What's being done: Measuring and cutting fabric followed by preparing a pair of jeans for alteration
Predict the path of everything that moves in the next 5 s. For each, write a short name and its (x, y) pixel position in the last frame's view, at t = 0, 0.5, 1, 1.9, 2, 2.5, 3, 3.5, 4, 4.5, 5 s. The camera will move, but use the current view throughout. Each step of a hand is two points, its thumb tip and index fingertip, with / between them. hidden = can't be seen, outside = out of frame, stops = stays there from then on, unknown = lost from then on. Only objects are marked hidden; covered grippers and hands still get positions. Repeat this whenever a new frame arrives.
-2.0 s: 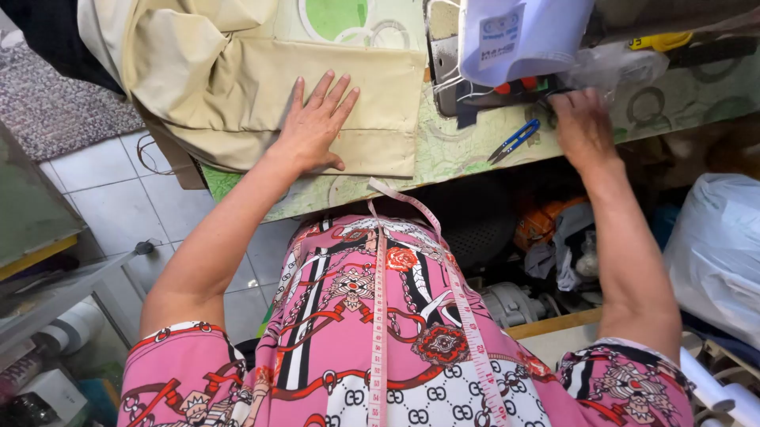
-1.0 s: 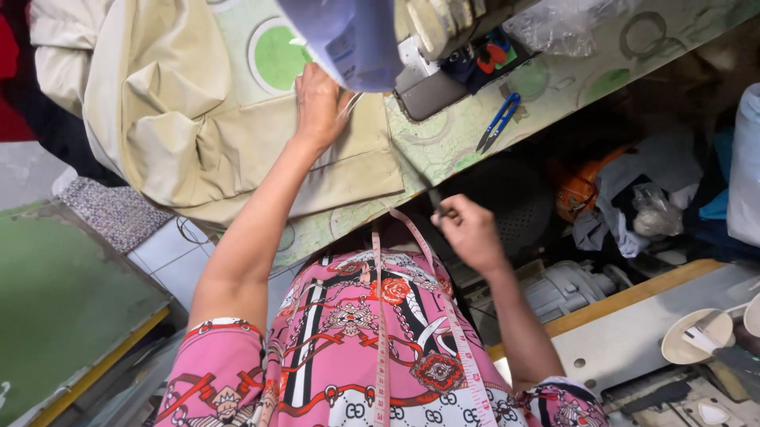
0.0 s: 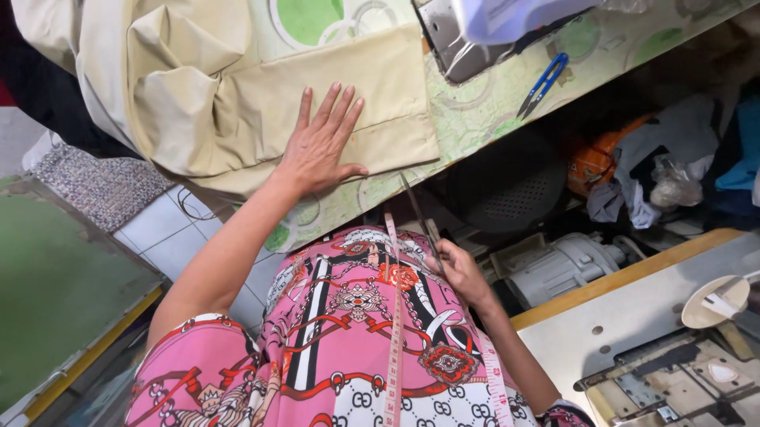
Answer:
large dark metal scissors: (422, 221) (405, 206) (394, 196) (393, 195) (393, 194) (392, 192) (393, 193) (389, 184) (386, 175) (386, 174) (384, 165)
right hand: (426, 257)/(427, 257) (407, 241)/(412, 245) (394, 226)/(399, 232) (391, 227)/(398, 236) (391, 228)/(397, 235) (391, 224)/(399, 232) (390, 230)/(400, 237) (385, 219)/(397, 229) (384, 209)/(395, 220) (383, 211)/(397, 219) (377, 202)/(386, 209)

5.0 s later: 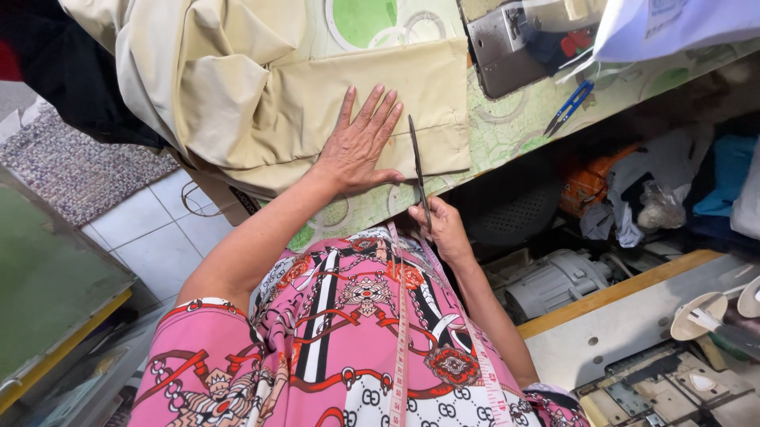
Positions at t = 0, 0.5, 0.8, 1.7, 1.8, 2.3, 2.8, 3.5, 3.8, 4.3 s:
large dark metal scissors: (419, 172) (417, 162) (416, 161) (413, 151) (414, 155) (414, 157) (412, 150) (412, 151) (411, 145) (414, 152)
left hand: (405, 184)/(401, 107) (403, 185)/(398, 107) (403, 184)/(398, 106) (394, 110)/(394, 58) (393, 111)/(393, 57) (393, 110)/(394, 58) (395, 109)/(409, 71) (398, 116)/(409, 72) stops
right hand: (410, 208)/(417, 215) (408, 195)/(415, 204) (406, 198)/(415, 205) (406, 188)/(418, 195) (403, 192)/(414, 196) (402, 195)/(415, 201) (401, 187)/(411, 192) (402, 186)/(415, 194) (402, 178)/(415, 188) (398, 188)/(411, 193)

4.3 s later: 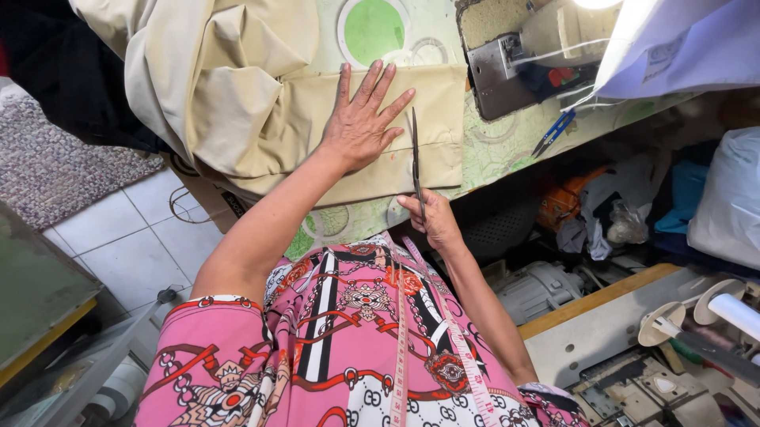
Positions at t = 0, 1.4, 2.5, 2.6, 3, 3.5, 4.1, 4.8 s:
large dark metal scissors: (416, 165) (415, 163) (417, 164) (417, 162) (416, 159) (417, 156) (417, 156) (417, 146)
left hand: (405, 130)/(416, 89) (405, 134)/(416, 92) (405, 133)/(406, 80) (405, 132)/(403, 79) (407, 131)/(403, 77) (406, 131)/(409, 83) (406, 132)/(409, 81) (407, 131)/(402, 76)
right hand: (399, 199)/(412, 204) (403, 194)/(419, 206) (408, 194)/(417, 205) (407, 192)/(417, 202) (401, 191)/(411, 198) (407, 186)/(416, 195) (405, 188)/(415, 197) (406, 177)/(419, 189)

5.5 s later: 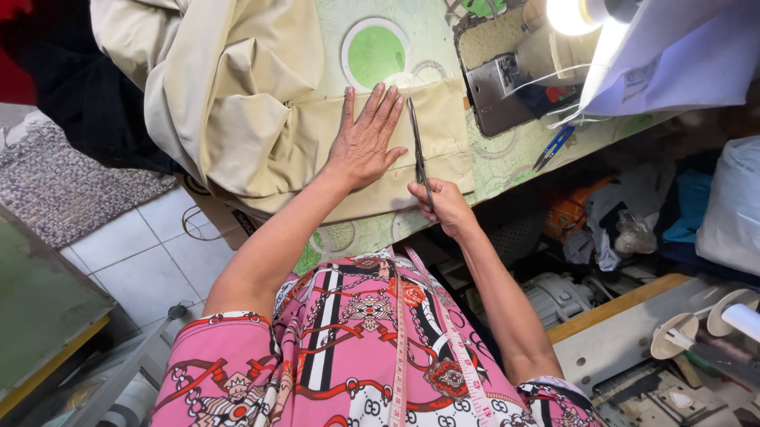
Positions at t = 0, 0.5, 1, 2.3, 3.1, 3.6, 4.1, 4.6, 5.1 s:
large dark metal scissors: (419, 155) (418, 150) (416, 138) (419, 126) (429, 144) (426, 130) (457, 129) (513, 147) (514, 144)
beige trousers: (260, 122) (260, 122) (260, 122) (260, 122) (260, 122) (260, 122) (260, 122) (260, 122) (274, 101)
left hand: (408, 151)/(403, 98) (407, 151)/(402, 98) (406, 151)/(400, 98) (406, 150)/(403, 98) (408, 151)/(401, 99) (408, 152)/(401, 101) (404, 152)/(397, 103) (409, 187)/(408, 159) (372, 174)/(379, 169)
right hand: (406, 181)/(421, 197) (404, 177)/(421, 191) (400, 167)/(420, 181) (402, 151)/(423, 167) (421, 171)/(435, 184) (414, 154)/(431, 168) (446, 166)/(452, 175) (499, 173)/(519, 169) (490, 181)/(508, 173)

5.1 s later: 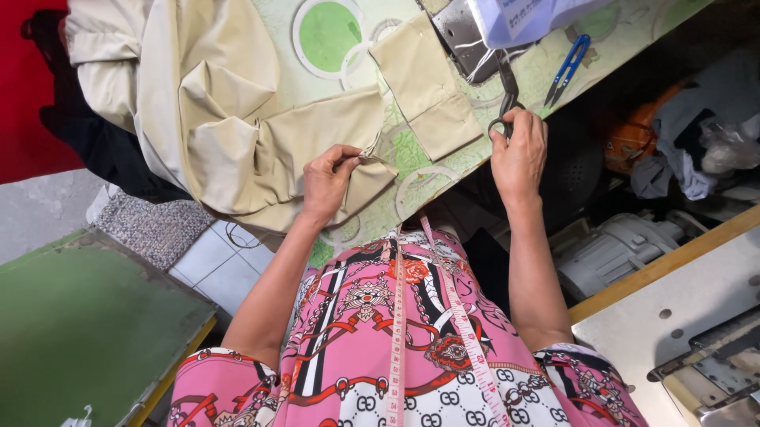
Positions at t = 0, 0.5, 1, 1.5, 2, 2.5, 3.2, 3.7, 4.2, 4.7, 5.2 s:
beige trousers: (217, 121) (223, 127) (223, 133) (226, 136) (226, 139) (229, 138) (229, 140) (230, 141) (224, 134) stops
beige fabric cuff piece: (425, 87) (425, 87) (425, 87) (425, 87) (425, 87) (425, 87) (425, 87) (425, 87) (425, 87) (433, 86) (415, 171)
left hand: (357, 159)/(361, 152) (355, 164)/(354, 155) (344, 176)/(335, 165) (346, 170)/(352, 165) (377, 192)/(372, 184) (350, 177)/(346, 173) (342, 180)/(329, 164) (377, 194)/(382, 186) (356, 165)/(359, 151) (397, 185)/(378, 137) (398, 183)/(407, 150)
right hand: (491, 134)/(506, 119) (372, 188)/(376, 166) (343, 216)/(331, 185) (356, 197)/(352, 186) (372, 184)/(379, 178) (396, 177)/(396, 168) (410, 177)/(408, 169) (403, 173)/(409, 163) (435, 148)/(444, 131) (445, 102)/(465, 88) (448, 132)/(437, 115)

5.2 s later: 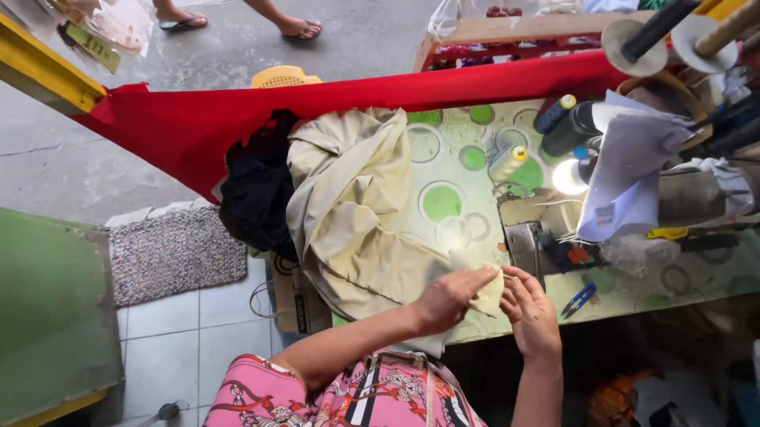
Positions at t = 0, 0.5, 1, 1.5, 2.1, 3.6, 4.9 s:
beige fabric cuff piece: (488, 292) (465, 302) (502, 352) (519, 324) (571, 322) (624, 277) (612, 296)
left hand: (473, 294)/(495, 272) (431, 290)/(433, 292) (490, 350)/(500, 314) (526, 311)/(534, 296) (565, 319)/(573, 310) (615, 304)/(613, 268) (577, 318)/(586, 281)
right hand: (514, 281)/(507, 270) (500, 310)/(505, 297) (503, 318)/(499, 304) (566, 302)/(584, 290) (591, 305)/(598, 297) outside (617, 272)/(626, 269)

